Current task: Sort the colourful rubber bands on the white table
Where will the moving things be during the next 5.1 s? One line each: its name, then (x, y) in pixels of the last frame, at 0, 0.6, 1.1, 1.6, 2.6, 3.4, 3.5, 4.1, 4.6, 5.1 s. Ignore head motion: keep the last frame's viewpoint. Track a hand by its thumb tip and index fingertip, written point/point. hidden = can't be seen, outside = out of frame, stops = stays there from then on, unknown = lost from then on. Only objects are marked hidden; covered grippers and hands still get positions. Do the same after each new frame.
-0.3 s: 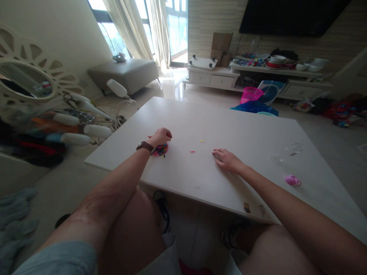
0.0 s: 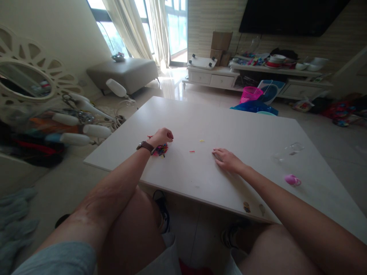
light pink rubber band: hidden hidden (172, 144) (174, 146) (191, 164) stops
left hand: (171, 141)/(172, 140) (172, 142)/(173, 141) (173, 143)/(172, 141) (174, 145)/(175, 144) (190, 162)/(193, 165) (191, 159)/(196, 155) (193, 159)/(198, 153) (199, 161)/(206, 151) (186, 144)/(189, 139) (168, 131)/(170, 130)
right hand: (217, 160)/(211, 154) (216, 160)/(211, 154) (216, 160)/(212, 154) (216, 160)/(211, 154) (216, 160)/(211, 154) (216, 160)/(211, 154) (215, 161)/(208, 155) (208, 168)/(196, 158) (222, 155)/(218, 144) (222, 156)/(218, 148)

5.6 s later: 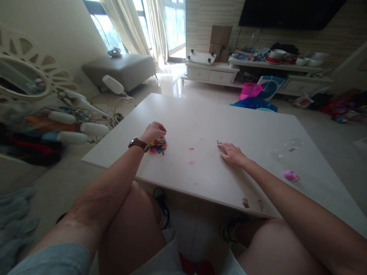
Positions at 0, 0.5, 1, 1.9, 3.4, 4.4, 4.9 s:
left hand: (164, 135)/(165, 134) (163, 145)/(166, 142) (165, 145)/(167, 144) (166, 141)/(167, 140) (190, 146)/(192, 145) (189, 150)/(190, 149) (176, 136)/(176, 135)

